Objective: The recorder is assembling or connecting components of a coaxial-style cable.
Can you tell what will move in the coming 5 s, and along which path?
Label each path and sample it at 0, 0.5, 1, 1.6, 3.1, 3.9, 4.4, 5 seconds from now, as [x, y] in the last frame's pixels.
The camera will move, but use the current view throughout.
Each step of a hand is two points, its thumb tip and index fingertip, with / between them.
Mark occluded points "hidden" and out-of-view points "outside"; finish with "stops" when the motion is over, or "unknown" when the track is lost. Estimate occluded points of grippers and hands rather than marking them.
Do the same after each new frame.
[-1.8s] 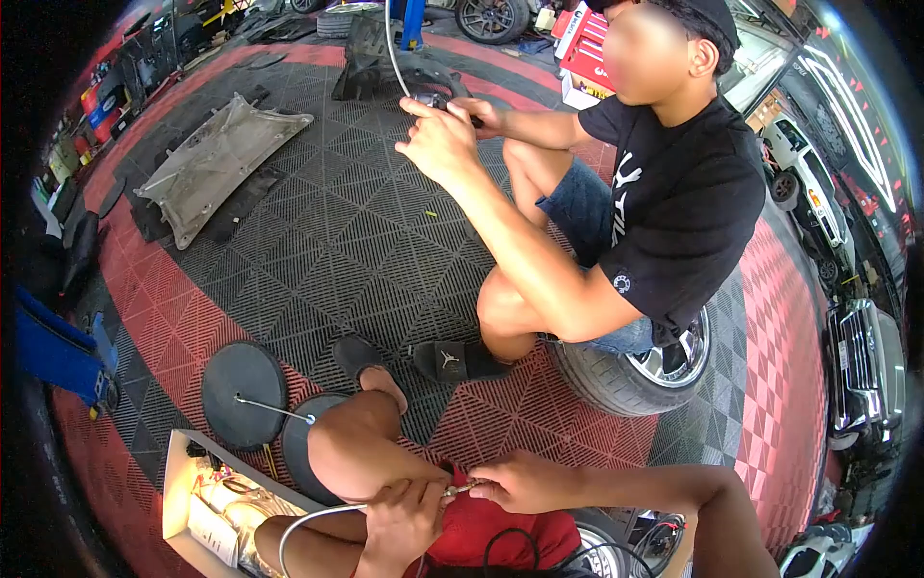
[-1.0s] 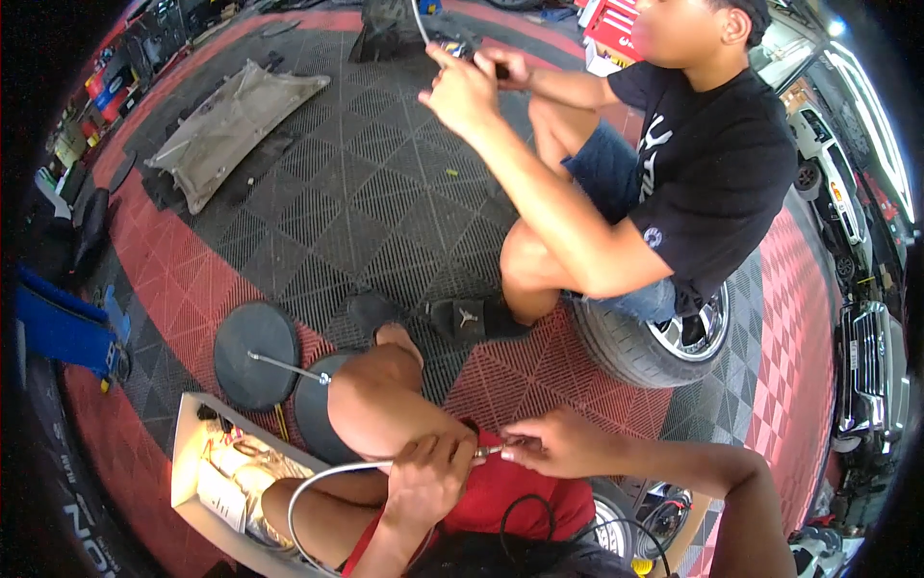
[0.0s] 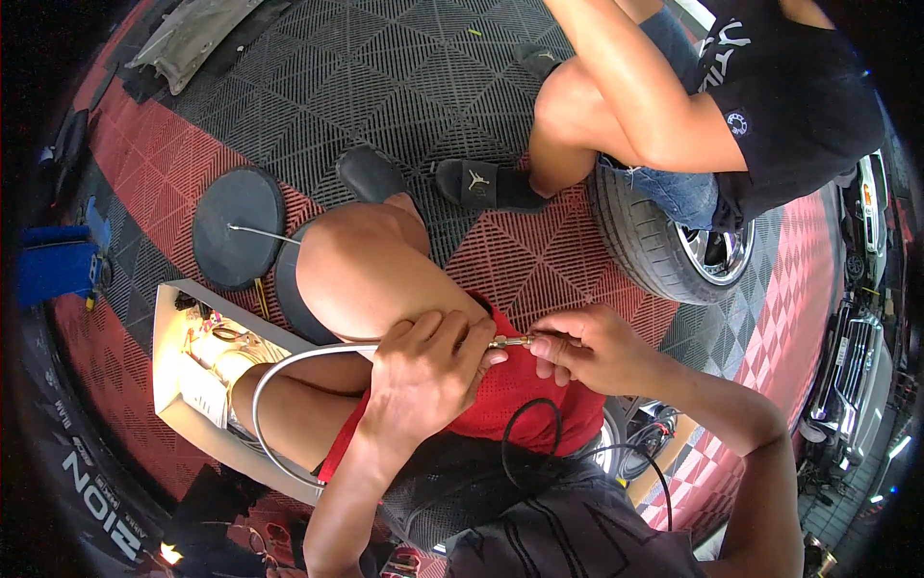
small brass connector fitting: [523, 341] [520, 338] [527, 336] [507, 330] [501, 360] [495, 355] [501, 354] [507, 355]
left hand: [487, 356]/[485, 329] [499, 353]/[471, 338] [497, 348]/[478, 329] [491, 340]/[474, 327] [469, 373]/[448, 376] [448, 373]/[440, 374] [458, 368]/[446, 374] [454, 367]/[446, 371]
right hand: [535, 345]/[532, 348] [528, 342]/[530, 345] [539, 341]/[538, 350] [517, 330]/[515, 338] [528, 360]/[522, 362] [516, 352]/[504, 353] [513, 354]/[528, 358] [516, 355]/[522, 363]

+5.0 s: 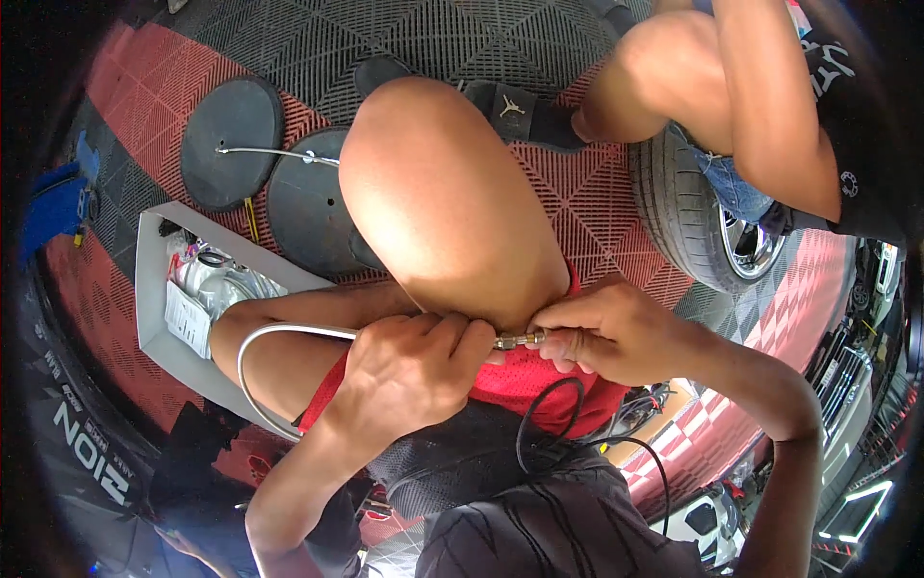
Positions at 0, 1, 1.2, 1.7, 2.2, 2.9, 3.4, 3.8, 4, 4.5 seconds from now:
silver braided cable with metal ends: [240, 360] [240, 373] [240, 376] [238, 383] [237, 381] [240, 368] [237, 359] [235, 368] stops
small brass connector fitting: [534, 340] [529, 356] [539, 366] [536, 380] [539, 375] [546, 361] [536, 348] [529, 362] [533, 363] [523, 342]
left hand: [469, 343]/[458, 350] [454, 365]/[450, 365] [471, 372]/[458, 373] [473, 385]/[454, 384] [478, 381]/[457, 383] [474, 371]/[469, 367] [462, 360]/[458, 358] [465, 374]/[463, 361] [473, 375]/[473, 362] [482, 347]/[470, 345]
right hand: [547, 344]/[549, 350] [537, 306]/[533, 340] [529, 300]/[535, 350] [540, 282]/[533, 369] [556, 265]/[528, 362] [505, 270]/[511, 354] [498, 257]/[514, 351] [509, 322]/[508, 348] [519, 327]/[524, 339] [514, 333]/[533, 329]

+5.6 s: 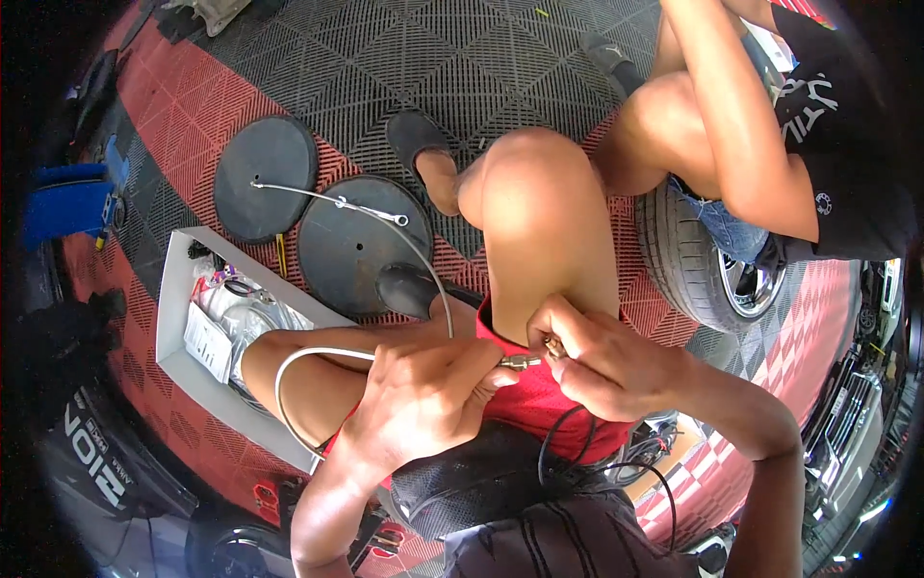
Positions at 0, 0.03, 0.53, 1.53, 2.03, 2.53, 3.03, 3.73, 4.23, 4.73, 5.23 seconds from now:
silver braided cable with metal ends: [279, 383] [279, 382] [281, 382] [280, 384] [280, 383] [271, 387] [265, 385] [263, 383] [256, 393] [230, 391] [231, 383]
small brass connector fitting: [553, 347] [555, 347] [550, 352] [538, 364] [535, 362] [536, 350] [527, 337] [528, 330] [514, 327] [478, 289] [471, 292]
left hand: [499, 375]/[490, 368] [499, 375]/[488, 368] [500, 389]/[469, 370] [495, 377]/[472, 366] [500, 376]/[487, 343] [492, 362]/[476, 351] [482, 355]/[477, 330] [474, 352]/[472, 346] [477, 335]/[464, 345] [452, 304]/[431, 319] [441, 303]/[425, 317]
right hand: [557, 368]/[539, 338] [557, 371]/[541, 340] [542, 380]/[523, 339] [546, 386]/[538, 347] [549, 383]/[541, 347] [562, 373]/[544, 329] [545, 354]/[540, 327] [536, 339]/[540, 325] [530, 338]/[522, 321] [496, 301]/[489, 266] [494, 308]/[469, 273]

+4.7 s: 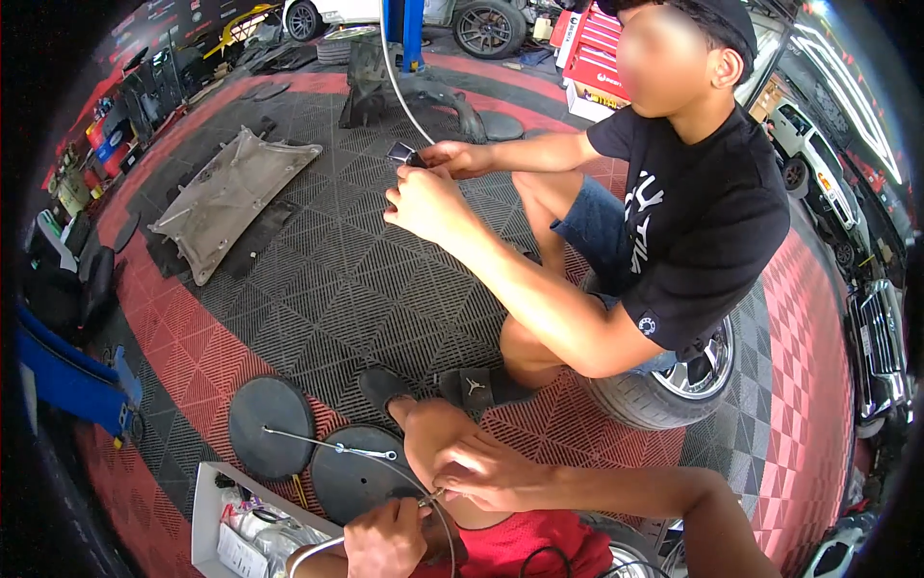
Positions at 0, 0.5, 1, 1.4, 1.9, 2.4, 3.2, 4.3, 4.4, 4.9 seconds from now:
silver braided cable with metal ends: [294, 566] [296, 561] [293, 573] [298, 576] [303, 571] [300, 563] [303, 552] [311, 555] [310, 556] [301, 550]
right hand: [452, 500]/[439, 481] [456, 504]/[431, 487] [458, 504]/[443, 490] [456, 502]/[447, 486] [459, 503]/[451, 488] [465, 501]/[461, 491] [465, 494]/[468, 488] [470, 497]/[463, 488] [473, 497]/[467, 490] [456, 497]/[470, 487]

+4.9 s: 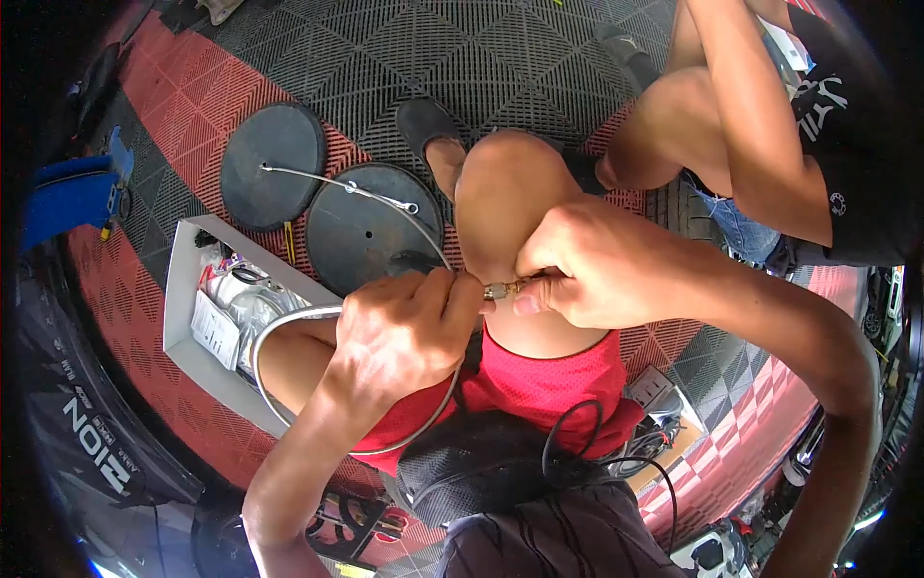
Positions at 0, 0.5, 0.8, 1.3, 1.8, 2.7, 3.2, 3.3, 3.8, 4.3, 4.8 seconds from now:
silver braided cable with metal ends: [256, 354] [273, 346] [281, 347] [287, 359] [294, 359] [281, 362] [278, 367] [278, 367] [278, 364] [268, 370] [261, 368]
small brass connector fitting: [517, 286] [515, 294] [519, 303] [539, 304] [526, 321] [525, 306] [525, 302] [526, 302] [516, 297] stops
left hand: [465, 294]/[448, 300] [463, 303]/[458, 294] [492, 311]/[474, 296] [475, 332]/[470, 308] [477, 335]/[470, 308] [477, 317]/[472, 298] [471, 318]/[470, 299] [470, 320]/[469, 299] [468, 313]/[465, 292] [454, 321]/[465, 295] [448, 313]/[462, 295]
right hand: [523, 299]/[546, 288] [528, 308]/[529, 295] [520, 317]/[530, 303] [535, 328]/[538, 310] [540, 346]/[543, 317] [557, 334]/[558, 298] [556, 323]/[551, 293] [556, 323]/[551, 293] [546, 325]/[540, 288] [537, 320]/[544, 288] [533, 304]/[550, 299]

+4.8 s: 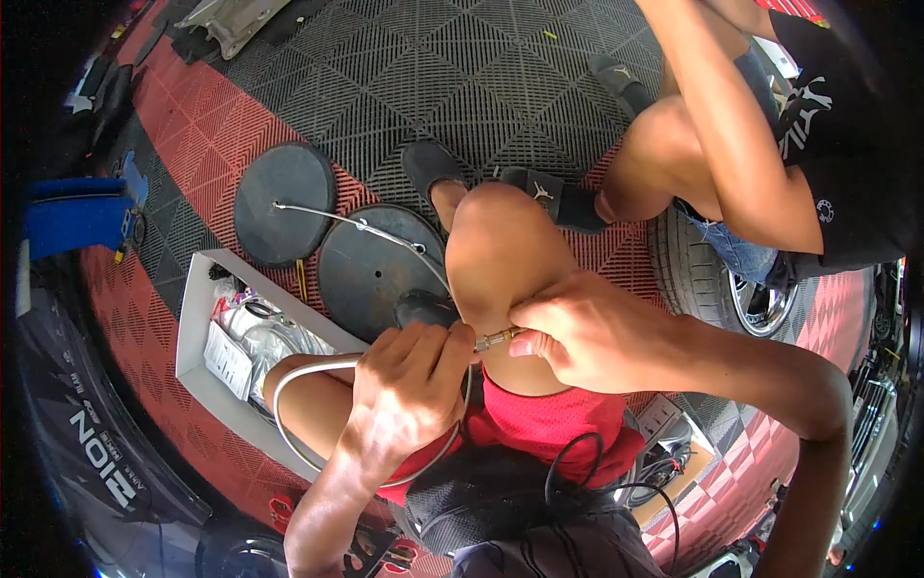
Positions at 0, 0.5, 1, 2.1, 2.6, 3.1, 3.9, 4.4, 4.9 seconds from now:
silver braided cable with metal ends: [276, 400] [275, 412] [281, 411] [277, 408] [267, 423] [276, 419] [286, 418] [292, 417] [274, 447]
small brass connector fitting: [510, 334] [510, 334] [516, 342] [511, 335] [512, 336] [512, 339] [449, 362] [475, 379] [485, 384]
left hand: [447, 354]/[460, 337] [452, 358]/[458, 340] [478, 362]/[469, 337] [465, 352]/[464, 335] [474, 358]/[458, 345] [476, 360]/[464, 350] [421, 384]/[423, 381] [431, 389]/[430, 395] [458, 393]/[451, 385]
right hand: [527, 344]/[543, 339] [517, 353]/[533, 339] [537, 362]/[550, 343] [519, 350]/[543, 342] [530, 347]/[545, 339] [527, 349]/[551, 343] [462, 371]/[469, 356] [483, 396]/[489, 380] [500, 385]/[521, 377]

